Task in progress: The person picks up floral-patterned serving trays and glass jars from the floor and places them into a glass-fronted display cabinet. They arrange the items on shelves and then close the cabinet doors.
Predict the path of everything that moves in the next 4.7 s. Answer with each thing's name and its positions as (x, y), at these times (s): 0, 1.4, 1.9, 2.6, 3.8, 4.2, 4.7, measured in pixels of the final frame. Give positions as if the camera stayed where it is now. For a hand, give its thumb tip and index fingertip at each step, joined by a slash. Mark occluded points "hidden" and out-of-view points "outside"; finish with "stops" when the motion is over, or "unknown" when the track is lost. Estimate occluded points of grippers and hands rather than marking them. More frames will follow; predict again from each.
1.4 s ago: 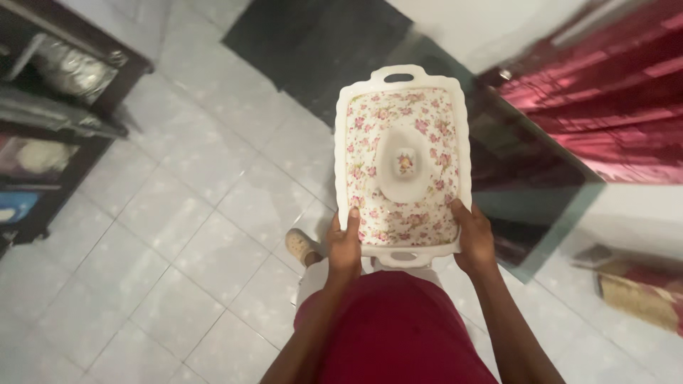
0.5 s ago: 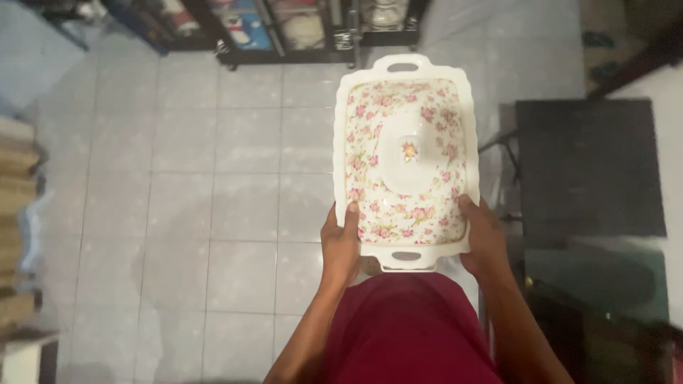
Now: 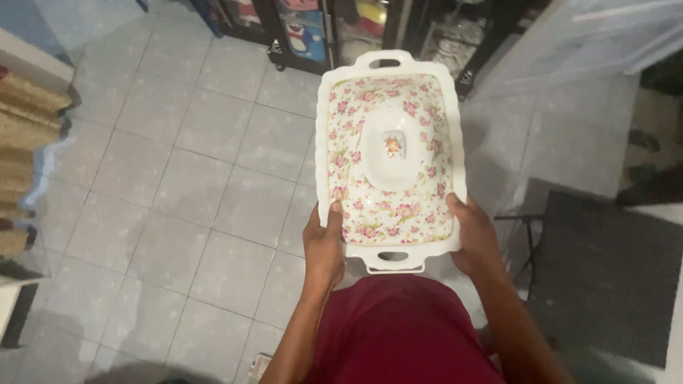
floral ceramic casserole dish with lid and wire stand: (390, 160) outside outside outside outside outside outside
left hand: (337, 205)/(340, 197) outside outside outside outside outside outside
right hand: (450, 197)/(438, 185) outside outside outside outside outside outside

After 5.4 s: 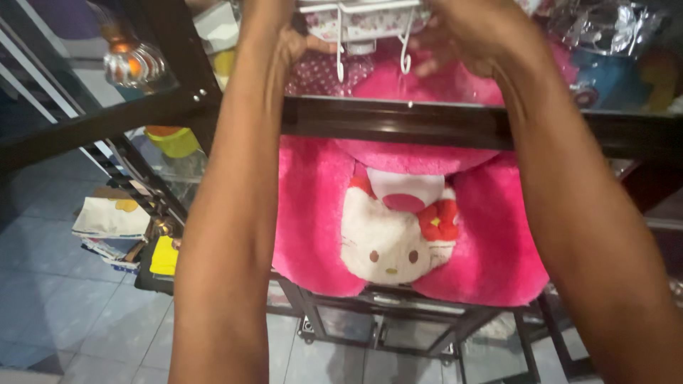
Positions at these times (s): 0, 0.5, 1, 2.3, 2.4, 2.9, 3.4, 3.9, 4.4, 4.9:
floral ceramic casserole dish with lid and wire stand: (363, 13) (363, 8) (368, 5) (344, 2) (343, 0) (343, 0) (345, 8) (344, 8) (352, 10) (352, 6)
left hand: outside outside outside outside outside/(247, 0) outside/(251, 0) outside outside outside outside

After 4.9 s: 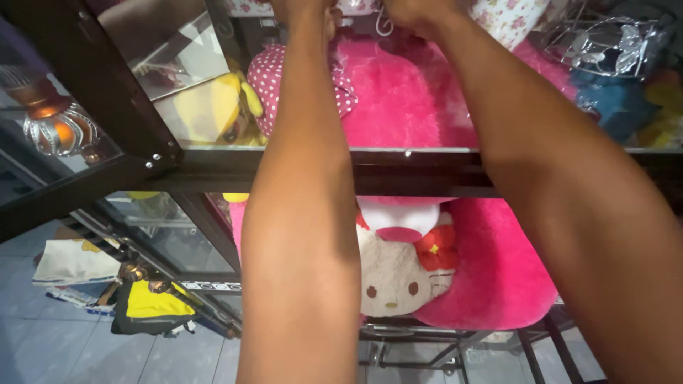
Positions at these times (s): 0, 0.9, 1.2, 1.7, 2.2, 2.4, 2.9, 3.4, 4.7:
floral ceramic casserole dish with lid and wire stand: (347, 5) outside outside outside outside outside outside outside hidden
right hand: outside/(395, 21) outside outside outside outside outside outside outside outside

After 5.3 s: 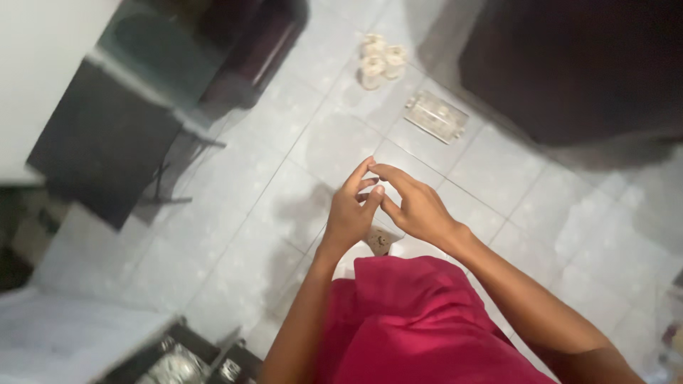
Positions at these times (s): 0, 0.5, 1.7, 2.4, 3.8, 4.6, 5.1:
floral rectangular tray with clear dome lid: (435, 116) (435, 116) (435, 116) (446, 119) (403, 127) (315, 220) (283, 356)
left hand: (380, 188)/(370, 158) (399, 164)/(403, 145) (425, 110)/(420, 104) (424, 106)/(420, 101) (364, 133)/(354, 122) (291, 257)/(277, 250) outside
right hand: (380, 194)/(374, 166) (415, 166)/(424, 149) (468, 137)/(477, 136) (475, 132)/(472, 139) (446, 128)/(452, 125) (345, 187)/(344, 173) (284, 306)/(285, 281)

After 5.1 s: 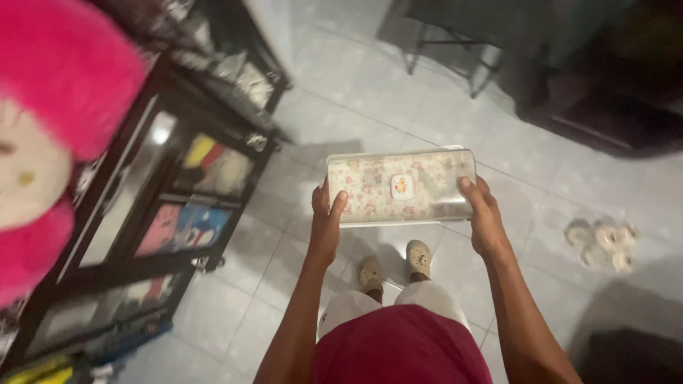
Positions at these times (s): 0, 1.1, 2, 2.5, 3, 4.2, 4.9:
floral rectangular tray with clear dome lid: (400, 188) (80, 241) outside outside hidden hidden hidden
left hand: (343, 193)/(330, 174) (26, 321)/(36, 305) outside unknown
right hand: (464, 182)/(463, 175) (138, 141)/(163, 146) outside unknown

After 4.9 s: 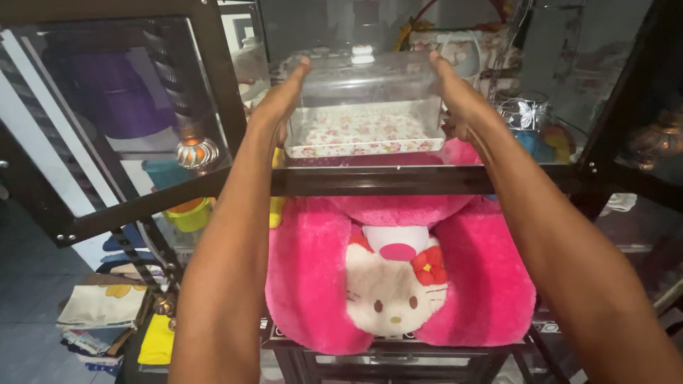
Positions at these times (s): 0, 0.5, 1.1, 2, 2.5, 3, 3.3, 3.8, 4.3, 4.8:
floral rectangular tray with clear dome lid: (365, 109) (363, 115) (357, 116) (353, 118) (353, 120) (350, 142) (350, 142) hidden hidden hidden
left hand: (309, 62)/(294, 80) (308, 69)/(292, 92) (301, 74)/(287, 100) (294, 80)/(270, 106) (286, 85)/(254, 102) (336, 161)/(301, 143) (355, 218)/(336, 196) (412, 349)/(411, 323) outside unknown
right hand: (434, 54)/(440, 76) (429, 66)/(442, 80) (420, 72)/(432, 85) (408, 79)/(411, 94) (404, 86)/(417, 107) (400, 149)/(413, 121) (384, 223)/(384, 197) (429, 367)/(434, 338) outside unknown

